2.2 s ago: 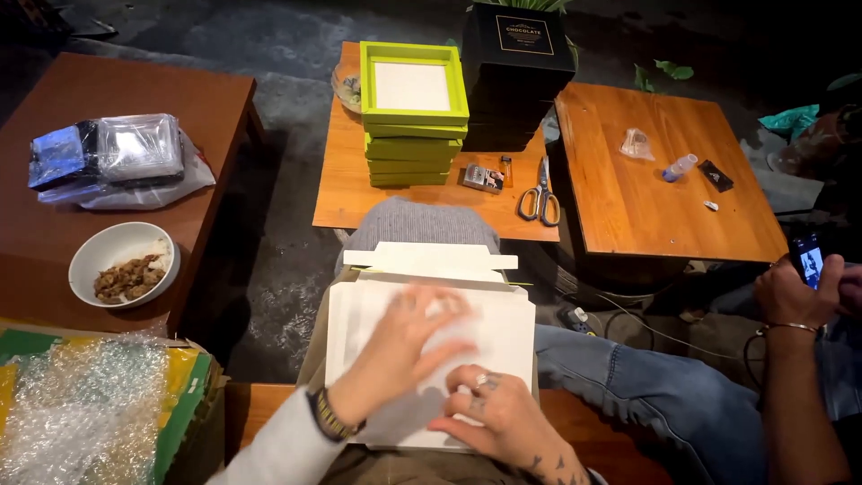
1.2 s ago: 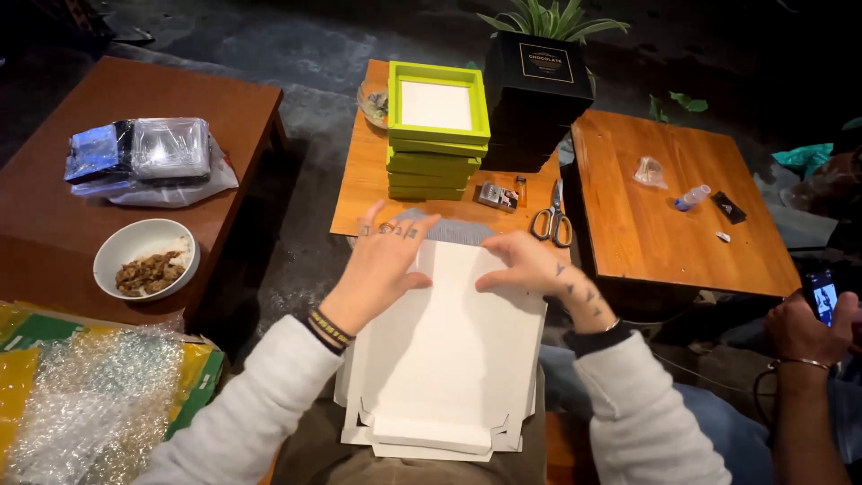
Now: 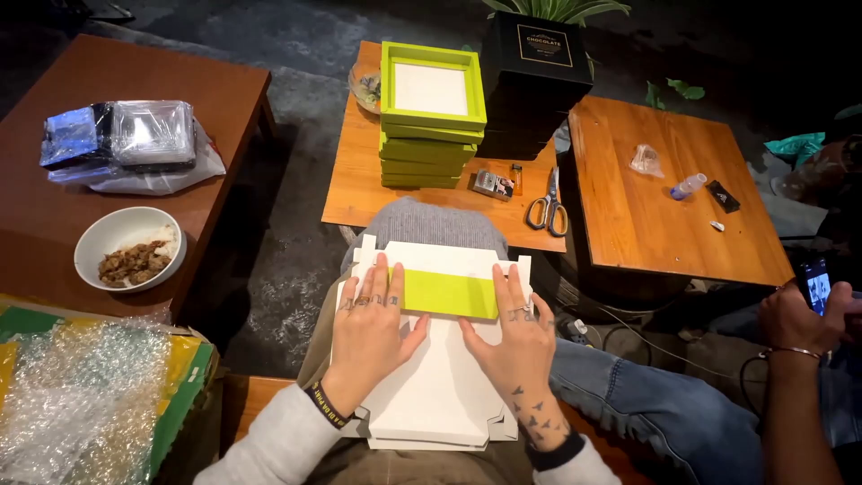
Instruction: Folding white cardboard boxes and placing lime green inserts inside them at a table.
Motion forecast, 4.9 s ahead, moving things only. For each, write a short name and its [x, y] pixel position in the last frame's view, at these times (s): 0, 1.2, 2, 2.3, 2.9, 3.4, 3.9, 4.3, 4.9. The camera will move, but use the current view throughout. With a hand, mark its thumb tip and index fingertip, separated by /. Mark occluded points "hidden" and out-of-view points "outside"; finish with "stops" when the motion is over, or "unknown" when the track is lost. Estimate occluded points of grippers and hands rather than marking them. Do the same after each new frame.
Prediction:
white and lime green cardboard box blank: [434, 353] [435, 350] [433, 350] [435, 349] [438, 347] [439, 342] [431, 339] [434, 334] [436, 333]
left hand: [425, 317]/[401, 269] [420, 297]/[428, 259] [441, 268]/[435, 272] [438, 268]/[408, 217] [440, 272]/[429, 230] [454, 246]/[436, 212] [356, 320]/[345, 308] [391, 332]/[384, 325] [387, 328]/[362, 297]
right hand: [463, 319]/[496, 270] [483, 303]/[473, 269] [452, 270]/[461, 275] [452, 271]/[516, 208] [555, 307]/[577, 295] [518, 346]/[534, 328] [504, 350]/[520, 331] [488, 344]/[500, 329] [491, 339]/[518, 317]

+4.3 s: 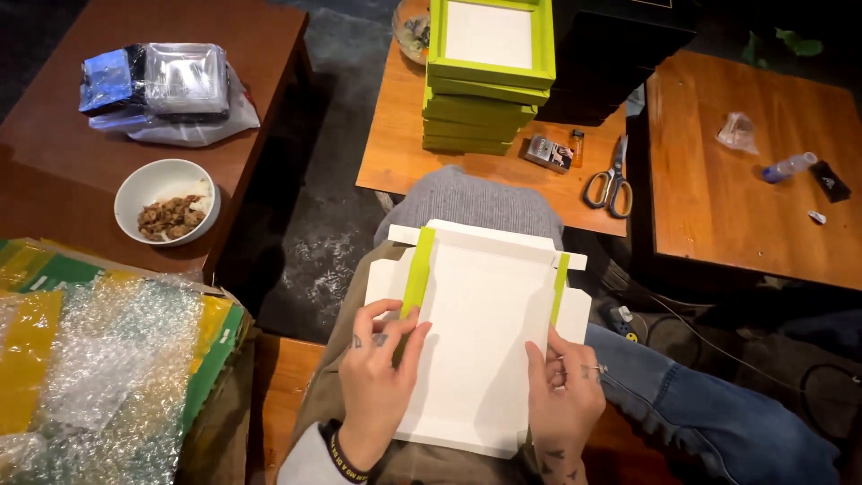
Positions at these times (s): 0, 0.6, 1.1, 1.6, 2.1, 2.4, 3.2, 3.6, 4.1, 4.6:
left hand: [425, 329]/[417, 321] [420, 321]/[394, 284] [406, 317]/[399, 305] [415, 311]/[417, 312] [419, 280]/[411, 282] [417, 263]/[419, 235] [421, 267]/[445, 230] [417, 270]/[444, 230] [414, 288]/[434, 228] [409, 282]/[432, 228]
right hand: [532, 348]/[548, 333] [536, 343]/[570, 320] [528, 338]/[562, 324] [540, 337]/[553, 307] [544, 312]/[560, 272] [548, 307]/[563, 266] [545, 315]/[549, 253] [545, 330]/[551, 258] [527, 332]/[517, 264] [513, 277]/[459, 240]

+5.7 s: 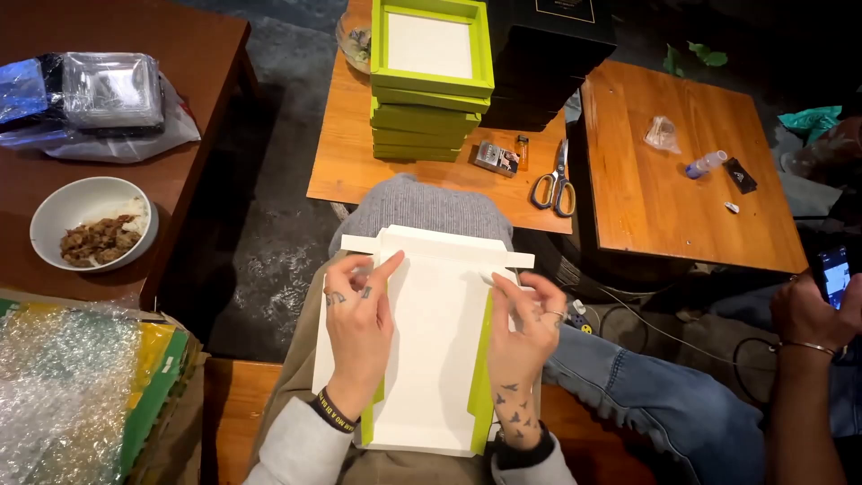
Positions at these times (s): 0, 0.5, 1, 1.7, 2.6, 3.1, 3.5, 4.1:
white and lime green cardboard box blank: [434, 345] [429, 344] [431, 346] [427, 352] [428, 356] [425, 363] stops
left hand: [372, 287]/[399, 258] [376, 286]/[401, 270] [399, 275]/[400, 269] [392, 282]/[379, 279] [387, 287]/[375, 275] [387, 292]/[379, 292] stops
right hand: [495, 288]/[495, 279] [498, 294]/[492, 283] [495, 294]/[492, 285] [503, 301]/[497, 295] [500, 302]/[497, 294] [487, 304]/[480, 299] [499, 304]/[502, 291] [507, 309]/[510, 297]

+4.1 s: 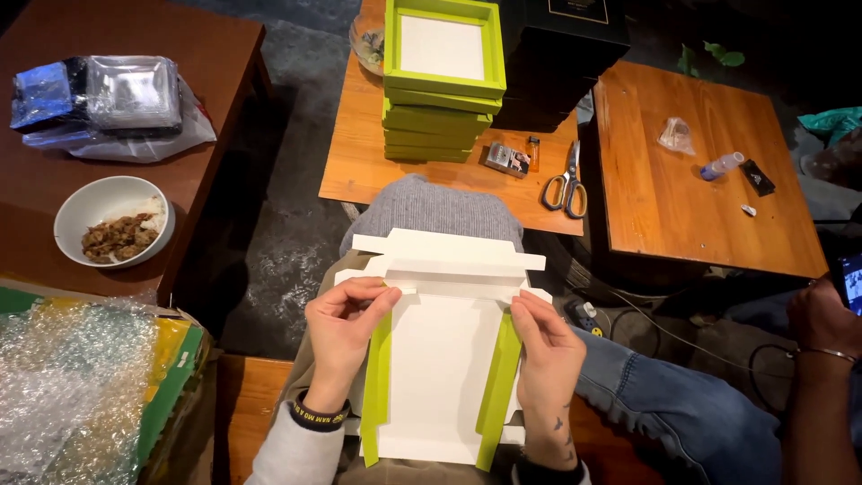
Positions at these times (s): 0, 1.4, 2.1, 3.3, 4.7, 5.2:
white and lime green cardboard box blank: [439, 365] [441, 367] [440, 369] [432, 373] [435, 379] [463, 348]
left hand: [395, 295]/[387, 294] [400, 297]/[385, 288] [399, 302]/[392, 286] [393, 289]/[390, 285] [398, 298]/[392, 292] [399, 275]/[413, 273]
right hand: [516, 309]/[518, 298] [514, 313]/[524, 311] [518, 324]/[546, 305] [490, 304]/[510, 280] [490, 312]/[492, 294] [487, 256]/[475, 254]

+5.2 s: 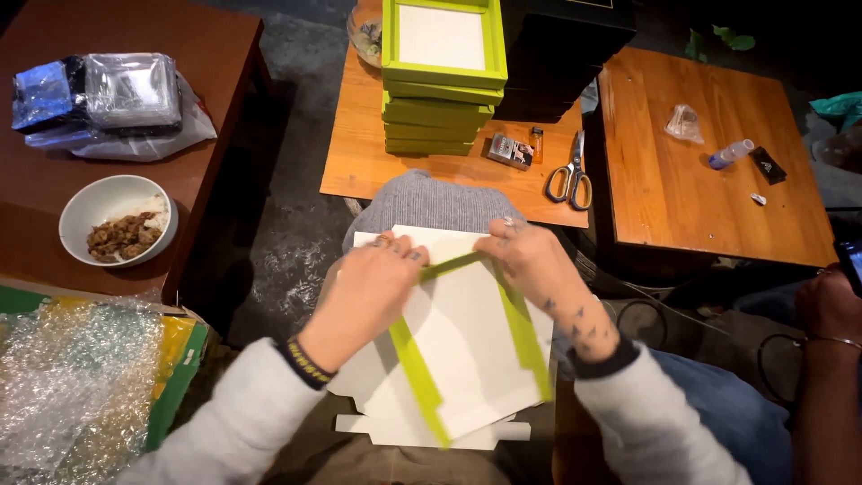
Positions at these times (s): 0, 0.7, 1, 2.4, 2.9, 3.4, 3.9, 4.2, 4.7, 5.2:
white and lime green cardboard box blank: [465, 344] [475, 336] [478, 336] [478, 336] [452, 342] [440, 340] [444, 358] [448, 352] stops
left hand: [400, 271]/[413, 269] [455, 264]/[456, 256] [456, 262]/[456, 255] [456, 262]/[458, 254] [453, 250]/[469, 255] [458, 253]/[461, 235] [479, 260]/[474, 261] [445, 281]/[444, 275] [436, 282]/[444, 271] [452, 267]/[448, 264]
right hand: [488, 250]/[476, 248] [483, 261]/[488, 261] [484, 266]/[489, 260] [476, 259]/[489, 250] [508, 270]/[506, 249] [503, 264]/[508, 254] [492, 275]/[491, 275] [493, 275]/[484, 277] [473, 271]/[478, 273] [471, 263]/[473, 264]

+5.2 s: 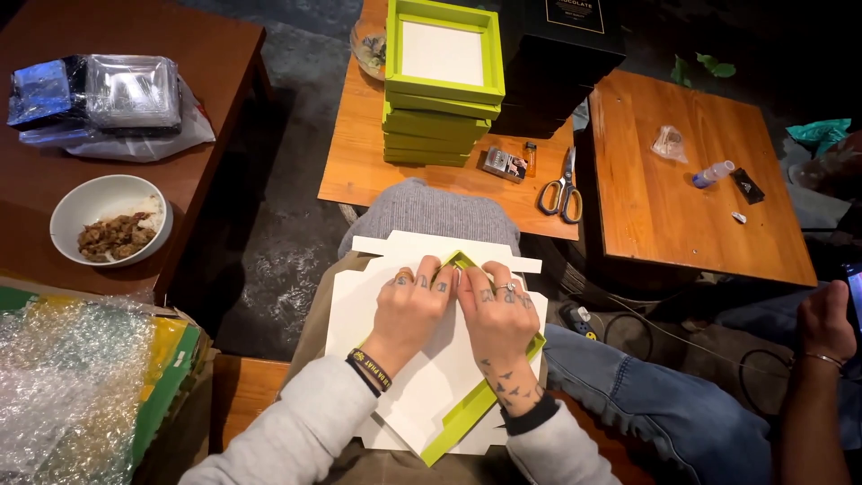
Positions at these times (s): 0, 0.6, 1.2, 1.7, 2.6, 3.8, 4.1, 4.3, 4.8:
white and lime green cardboard box blank: [443, 356] [442, 355] [442, 354] [441, 356] [437, 323] [438, 334] stops
left hand: [449, 274]/[446, 270] [446, 273]/[444, 270] [443, 260]/[436, 265] [446, 287]/[450, 270] [384, 312]/[366, 286] [377, 299]/[395, 275] [398, 271]/[394, 271] [402, 272]/[388, 262] [400, 272]/[383, 272]
right hand: [469, 270]/[471, 271] [464, 268]/[468, 269] [466, 269]/[468, 273] [473, 293]/[469, 283] [495, 367]/[507, 379] [501, 303]/[494, 285] [495, 283]/[495, 279] [493, 279]/[498, 275] [494, 277]/[505, 283]

